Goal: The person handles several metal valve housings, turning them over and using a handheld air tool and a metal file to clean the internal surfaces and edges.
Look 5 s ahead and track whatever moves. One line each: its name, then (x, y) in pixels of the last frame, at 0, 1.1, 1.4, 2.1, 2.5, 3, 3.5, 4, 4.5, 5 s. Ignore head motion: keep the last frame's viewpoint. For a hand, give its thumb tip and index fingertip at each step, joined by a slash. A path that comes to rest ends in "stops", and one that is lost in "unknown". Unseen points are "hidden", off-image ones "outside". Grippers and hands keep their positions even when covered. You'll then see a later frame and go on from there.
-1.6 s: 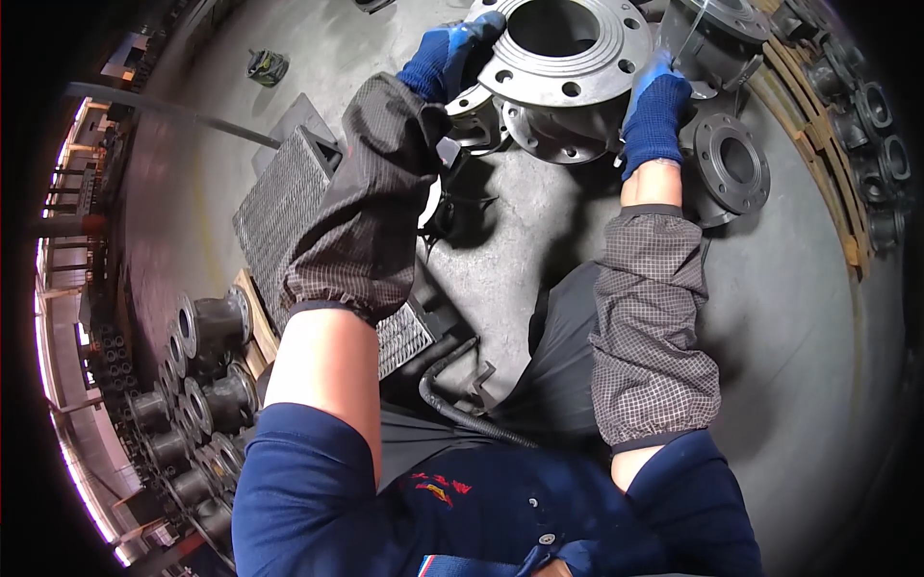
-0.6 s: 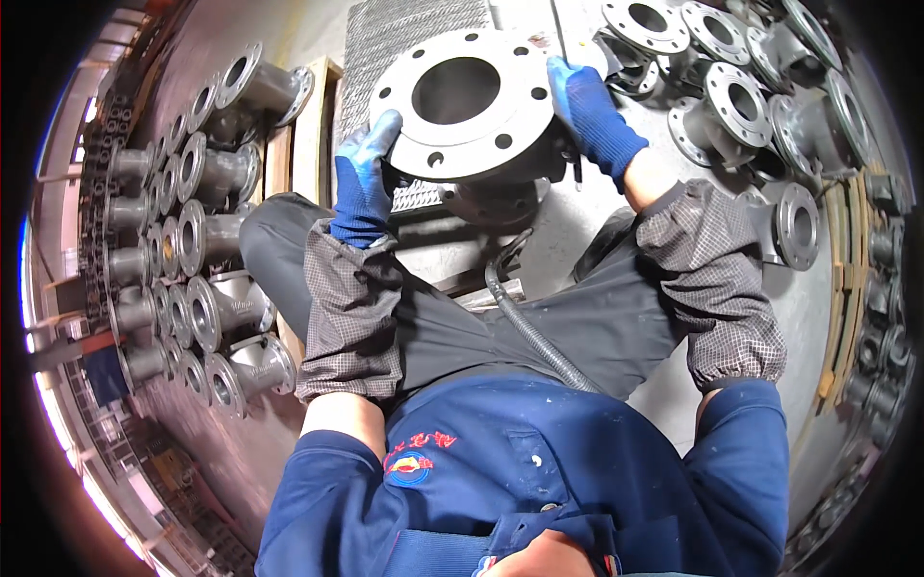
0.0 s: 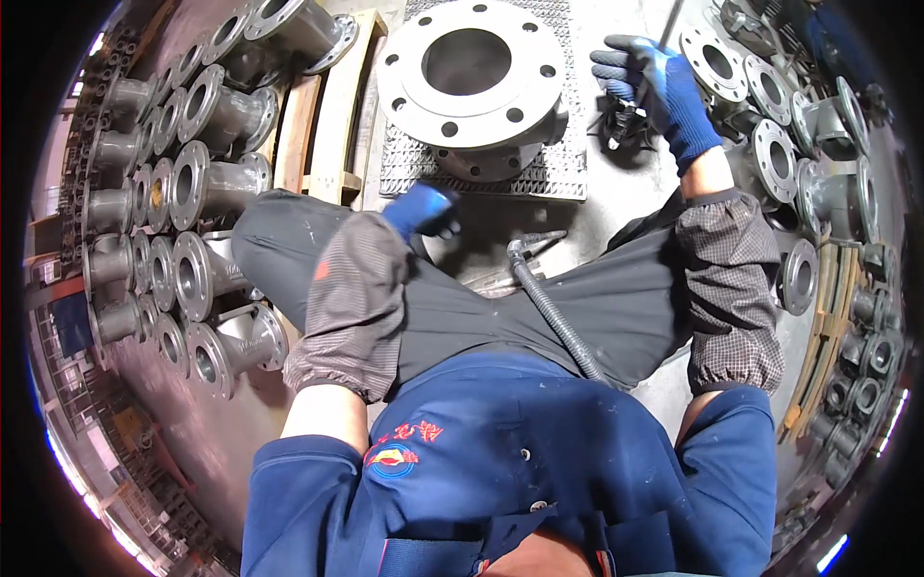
handheld air tool with ribbed hose: (534, 239) (681, 186) (607, 189) (613, 147) (676, 90) (618, 54) (590, 42) (615, 51) (599, 45) (674, 77)
long dark metal file: (667, 36) (739, 181) (662, 235) (720, 170) (754, 124) (656, 20) hidden hidden hidden (727, 122)
left hand: (472, 187)/(471, 203) (625, 219)/(630, 198) (576, 146)/(615, 186) (583, 130)/(631, 143) (605, 157)/(637, 179) (572, 224)/(585, 238) (570, 233)/(575, 244) (575, 234)/(572, 244) (571, 236)/(568, 239) (570, 234)/(568, 235)
right hand: (649, 44)/(622, 46) (672, 212)/(667, 184) (597, 263)/(599, 221) (604, 238)/(608, 206) (683, 99)/(661, 71) (622, 28)/(595, 21) (571, 20)/(585, 14) (572, 12)/(593, 25) (574, 5)/(582, 20) (706, 75)/(663, 61)

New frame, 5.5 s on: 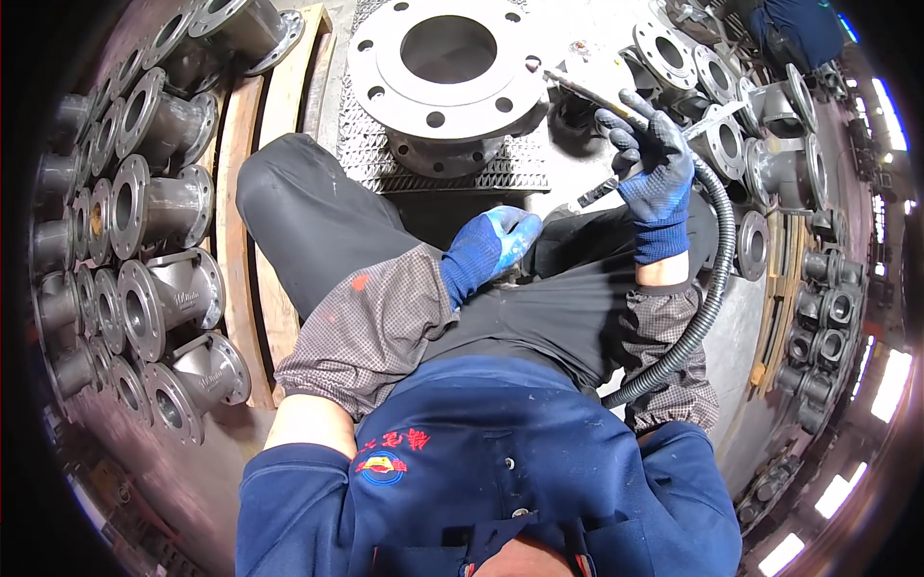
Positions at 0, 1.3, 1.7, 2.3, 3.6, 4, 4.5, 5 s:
grey flanged metal valve housing: (445, 84) (445, 84) (445, 84) (445, 84) (445, 84) (435, 106) (504, 127) (538, 106)
handheld air tool with ribbed hose: (618, 110) (589, 52) (578, 38) (572, 147) (569, 189) (523, 188) stops
long dark metal file: (679, 141) (664, 17) outside (718, 185) (630, 147) (602, 61) (630, 64) (641, 66)
left hand: (534, 226)/(527, 227) (528, 245)/(521, 243) (530, 239)/(526, 245) (520, 129)/(575, 111) (417, 12)/outside (344, 28)/(367, 28) (481, 47)/(473, 32) (582, 36)/(582, 4)
right hand: (665, 111)/(618, 97) (607, 49)/(601, 30) (601, 38)/(592, 17) (615, 176)/(605, 117) (611, 156)/(592, 168) (581, 52)/(551, 62) (610, 90)/(600, 65) (619, 69)/(600, 69)

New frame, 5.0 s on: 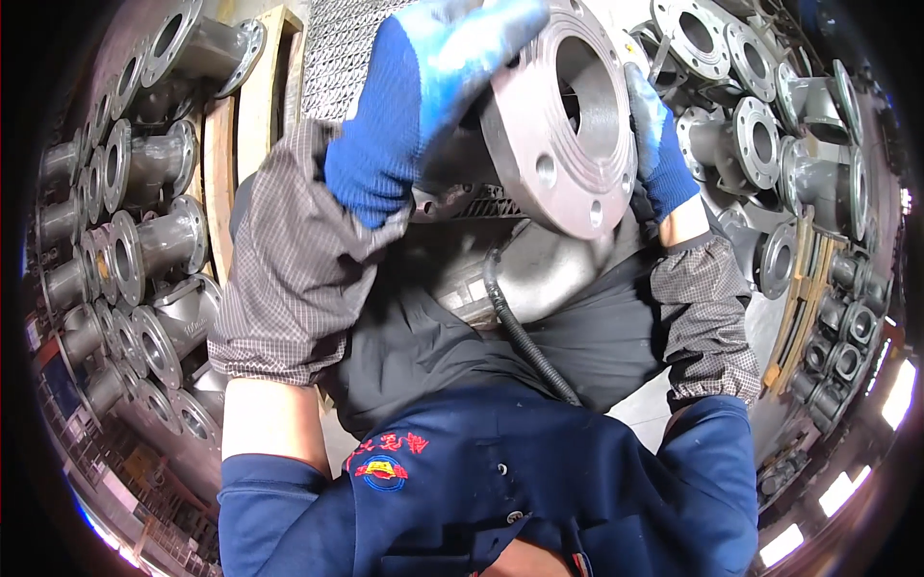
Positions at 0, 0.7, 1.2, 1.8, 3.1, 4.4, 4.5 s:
grey flanged metal valve housing: (520, 123) (488, 126) (492, 127) (478, 129) (532, 130) (548, 137) (547, 137)
handheld air tool with ribbed hose: (494, 260) (507, 263) (610, 237) (192, 410) (475, 424) (505, 297) (510, 292)
long dark metal file: (657, 65) (680, 143) (690, 201) (454, 46) (854, 210) (708, 128) (713, 127)
left hand: (541, 69)/(545, 7) (452, 16)/outside (477, 10)/outside outside/(474, 24) (510, 52)/outside (532, 68)/(530, 33) (532, 68)/(530, 34)
right hand: (627, 70)/(605, 65) (535, 231)/(533, 235) (660, 201)/(644, 192) (438, 161)/(461, 179) (779, 172)/(758, 127) (652, 173)/(643, 163) (652, 175)/(641, 165)

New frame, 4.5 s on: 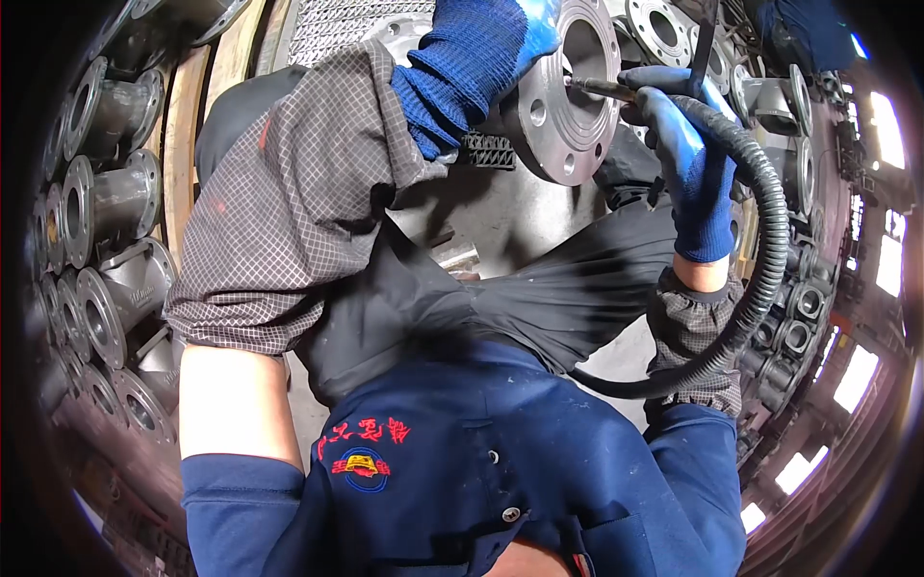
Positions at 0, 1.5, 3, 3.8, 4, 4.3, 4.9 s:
grey flanged metal valve housing: (531, 94) (391, 40) (391, 40) (447, 65) (450, 59) (427, 52) (413, 55)
handheld air tool with ribbed hose: (624, 94) (733, 128) (558, 158) (497, 192) stops
long dark metal file: (697, 72) (762, 153) (587, 124) (602, 50) (588, 20) (559, 0) outside
left hand: (548, 20)/outside outside outside (334, 7)/(374, 4) (315, 11)/(354, 1) (295, 15)/(329, 6) (346, 12)/outside
right hand: (649, 103)/(638, 98) (697, 134)/(708, 91) (575, 121)/(560, 137) (575, 57)/(572, 27) (561, 41)/(554, 1) (540, 24)/outside outside

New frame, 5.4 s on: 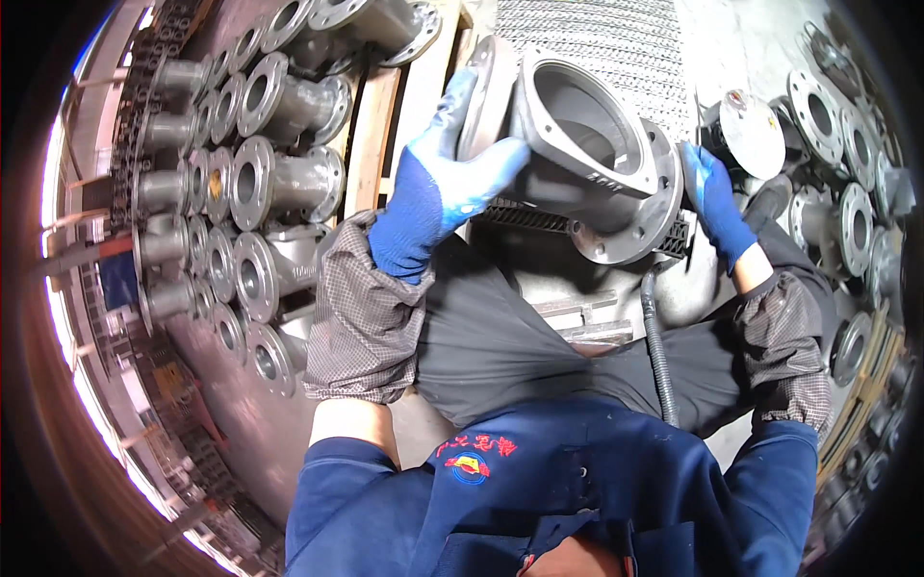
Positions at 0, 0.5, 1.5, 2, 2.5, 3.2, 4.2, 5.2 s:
grey flanged metal valve housing: (575, 156) (528, 165) (555, 163) (591, 110) (577, 119) (579, 147) (585, 143) (590, 137)
long dark metal file: (699, 141) (672, 133) (642, 257) (712, 122) (654, 230) (666, 224) (744, 228) (688, 154)
left hand: (519, 149)/(472, 78) (452, 154)/(436, 117) (481, 157)/(444, 104) (529, 92)/(557, 57) (491, 89)/(504, 61) (536, 104)/(570, 54) (509, 71)/(527, 29) (517, 92)/(542, 34)
right hand: (683, 144)/(671, 145) (645, 136)/(629, 132) (651, 157)/(636, 142) (681, 129)/(664, 119) (675, 148)/(653, 146) (683, 124)/(656, 124) (751, 233)/(701, 227) (690, 180)/(678, 157)

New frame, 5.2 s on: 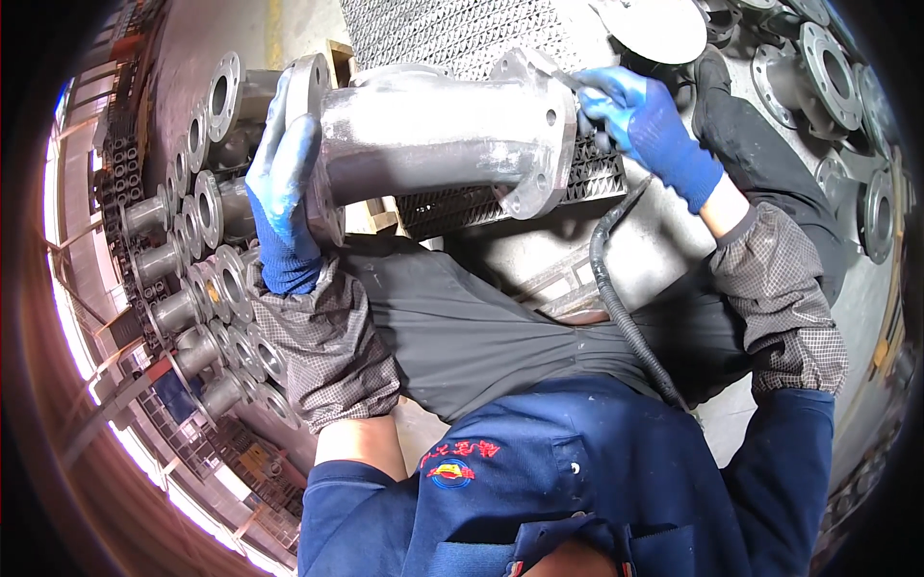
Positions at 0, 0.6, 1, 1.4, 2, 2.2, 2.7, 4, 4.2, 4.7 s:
grey flanged metal valve housing: (433, 137) (436, 138) (438, 136) (428, 130) (472, 86) (477, 68) (452, 147) (481, 209) (472, 201) (440, 179)
long dark metal file: (575, 82) (577, 107) (583, 109) (628, 130) (611, 183) (612, 165) (615, 183) (621, 266) (611, 259) (569, 218)
left hand: (326, 154)/(301, 100) (314, 154)/(309, 105) (308, 150)/(300, 99) (270, 116)/(309, 91) (368, 119)/(330, 53) (432, 144)/(342, 46) (333, 157)/(320, 111) (397, 234)/(319, 136) (364, 221)/(313, 139) (362, 195)/(299, 133)
right hand: (588, 111)/(568, 91) (587, 114)/(576, 111) (586, 110)/(578, 104) (611, 101)/(599, 90) (595, 72)/(578, 76) (597, 51)/(580, 56) (579, 52)/(553, 63) (631, 151)/(606, 128) (624, 131)/(596, 119) (578, 89)/(553, 95)

